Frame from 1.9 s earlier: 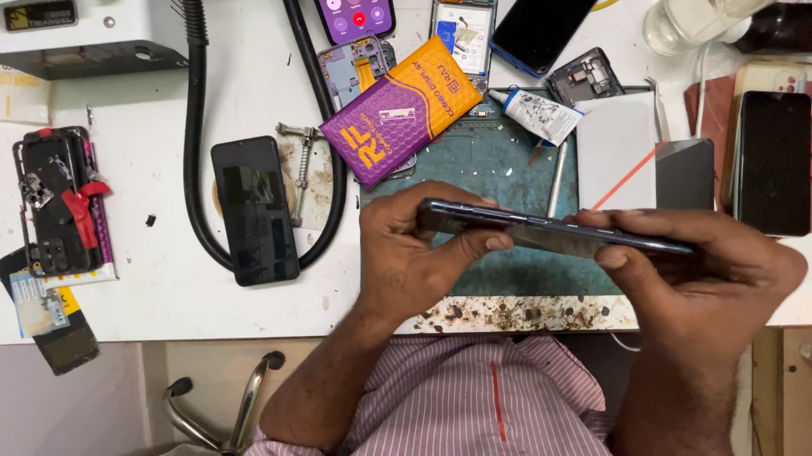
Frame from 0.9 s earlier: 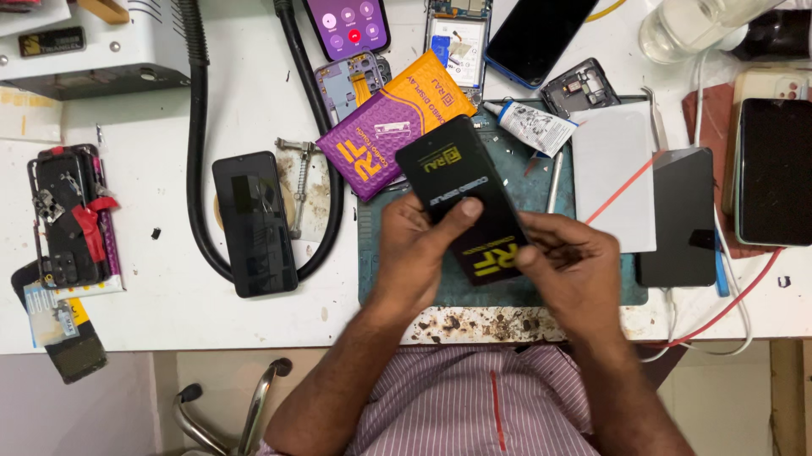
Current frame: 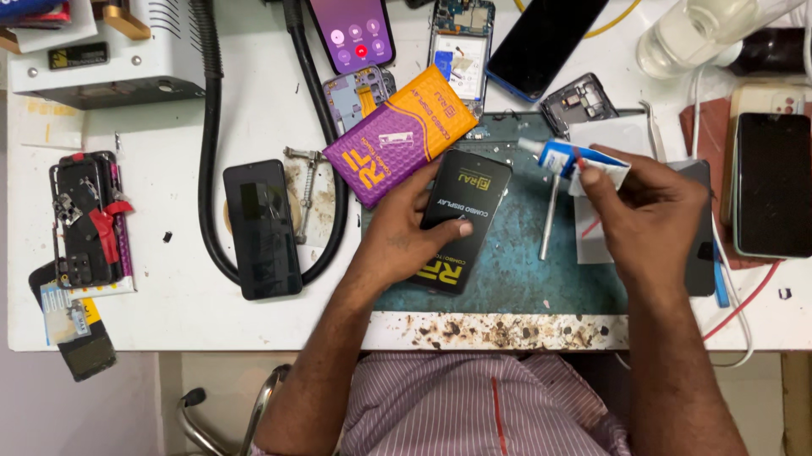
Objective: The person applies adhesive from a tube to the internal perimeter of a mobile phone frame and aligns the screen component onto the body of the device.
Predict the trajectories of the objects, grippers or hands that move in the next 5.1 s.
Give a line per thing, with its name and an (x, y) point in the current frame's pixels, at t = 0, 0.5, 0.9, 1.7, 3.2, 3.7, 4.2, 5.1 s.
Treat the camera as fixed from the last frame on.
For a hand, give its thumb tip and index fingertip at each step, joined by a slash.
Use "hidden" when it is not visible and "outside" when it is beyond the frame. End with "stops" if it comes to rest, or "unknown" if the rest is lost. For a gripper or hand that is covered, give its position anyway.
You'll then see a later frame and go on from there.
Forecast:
black phone with RF-printed screen film: (458, 223) (455, 224) (465, 226) (474, 216) (483, 209) (476, 200) stops
blue and white glue tube: (577, 163) (626, 207) (602, 191) (594, 216) (602, 224) (600, 214) (594, 206) (594, 207)
small white glue cap: (529, 146) (574, 184) (558, 174) (553, 200) (477, 163) (446, 153) stops
silver metal craft knife: (549, 220) hidden hidden (544, 217) (577, 177) stops
loose red plastic strip: (581, 165) (623, 214) (611, 187) (599, 213) (594, 223) hidden hidden hidden
left hand: (470, 228)/(450, 159) (468, 235)/(467, 160) (476, 242)/(490, 170) (473, 234)/(492, 163) (499, 165)/(491, 148) (496, 225)/(512, 209) stops
right hand: (586, 167)/(594, 147) (645, 209)/(633, 185) (623, 192)/(601, 178) (609, 222)/(588, 210) (604, 230)/(592, 215) (591, 222)/(596, 207) (579, 229)/(588, 208) (579, 228)/(585, 207)

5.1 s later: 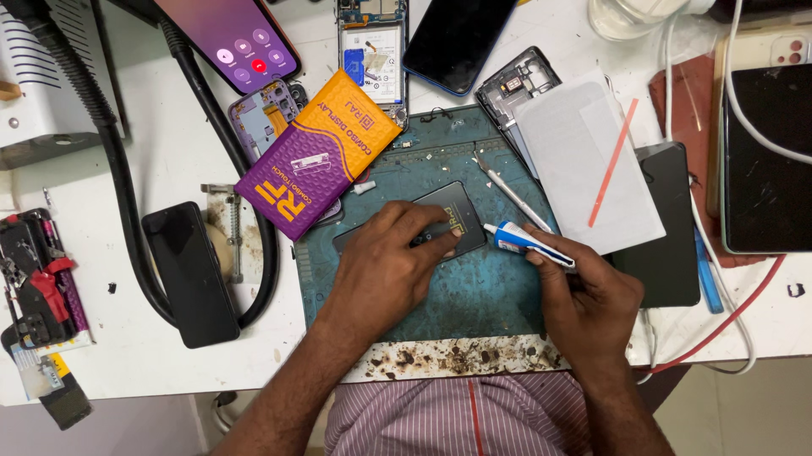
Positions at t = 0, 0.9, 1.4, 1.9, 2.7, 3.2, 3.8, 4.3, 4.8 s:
blue and white glue tube: (529, 244) (538, 256) (541, 270) (537, 283) (541, 292) (495, 308) (488, 306) (486, 305) (493, 304)
left hand: (442, 257)/(452, 239) (441, 255)/(451, 237) (442, 254)/(452, 236) (445, 255)/(453, 237) (466, 243)/(452, 240) (457, 235)/(451, 226) stops
right hand: (532, 254)/(537, 229) (541, 259)/(543, 236) (541, 270)/(544, 248) (541, 275)/(544, 254) (533, 283)/(544, 258) (509, 291)/(514, 270) (516, 295)/(511, 273) (513, 292)/(511, 272) (517, 288)/(519, 269)

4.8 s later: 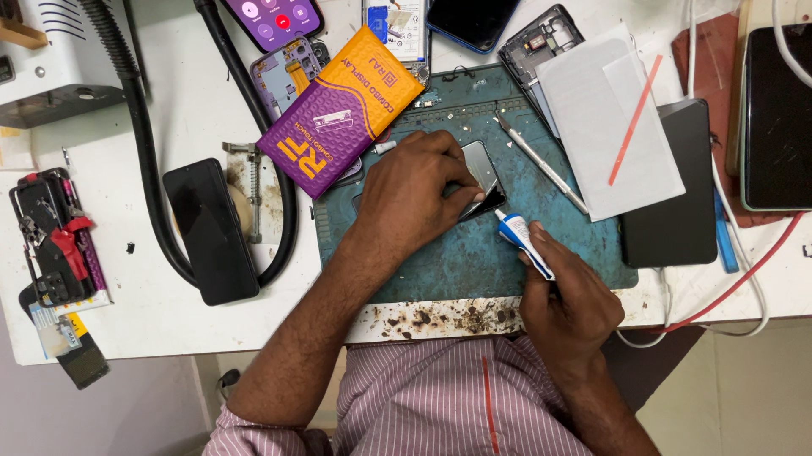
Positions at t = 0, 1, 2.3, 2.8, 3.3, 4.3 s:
blue and white glue tube: (524, 242) (532, 242) (520, 233) (520, 233) (524, 191) (508, 233)
right hand: (535, 252)/(539, 230) (546, 251)/(547, 228) (474, 255)/(494, 212) (553, 229)/(526, 182) (546, 221)/(500, 183) (512, 269)/(492, 215)

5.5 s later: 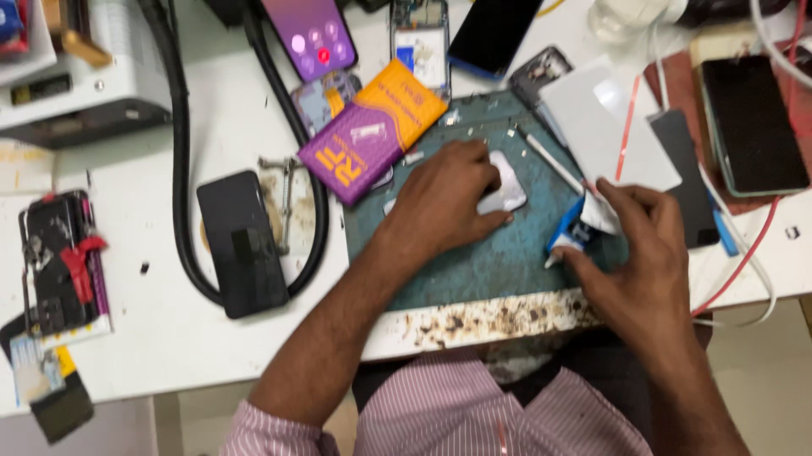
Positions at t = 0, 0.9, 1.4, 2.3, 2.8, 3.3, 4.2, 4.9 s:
blue and white glue tube: (579, 225) (580, 220) (570, 241) (493, 245) stops
left hand: (506, 222)/(487, 195) (492, 203)/(495, 182) (490, 198)/(490, 181) (488, 203)/(486, 184) stops
right hand: (563, 251)/(602, 184) (566, 236)/(571, 221) (570, 269)/(573, 235) (502, 270)/(504, 242) (502, 270)/(504, 243) (504, 269)/(504, 242) (505, 264)/(509, 240) (508, 264)/(511, 240)

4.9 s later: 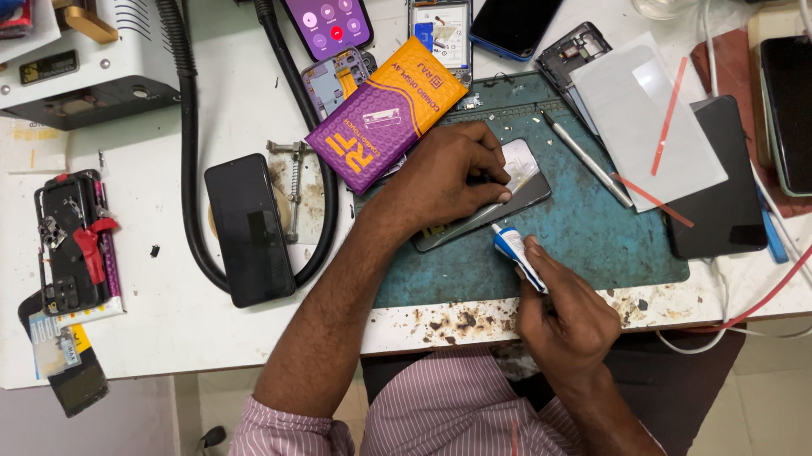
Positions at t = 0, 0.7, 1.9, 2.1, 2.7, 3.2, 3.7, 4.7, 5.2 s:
blue and white glue tube: (518, 256) (516, 257) (532, 251) (532, 253) (536, 250) (545, 245) (549, 244) (598, 231) (598, 231)
right hand: (528, 268)/(533, 243) (529, 272)/(530, 245) (540, 263)/(550, 238) (541, 266)/(549, 240) (544, 260)/(554, 235) (549, 255)/(562, 232) (552, 255)/(566, 232) (480, 293)/(502, 246) (461, 295)/(483, 240)

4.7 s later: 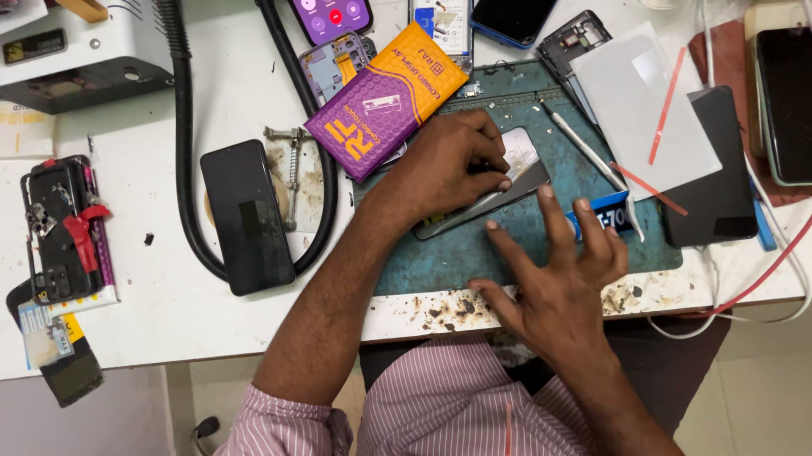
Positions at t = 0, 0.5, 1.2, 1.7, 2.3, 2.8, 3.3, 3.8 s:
left hand: (506, 189)/(501, 168) (503, 187)/(498, 171) (501, 186)/(499, 167) (502, 187)/(498, 168) (504, 187)/(499, 167) (505, 188)/(498, 170) (497, 171)/(496, 153) (486, 205)/(476, 135)
right hand: (479, 279)/(501, 233) (460, 281)/(482, 226) (490, 256)/(513, 209) (514, 240)/(542, 197) (461, 268)/(492, 219) (499, 265)/(503, 227) (625, 237)/(609, 187) (609, 243)/(597, 195)

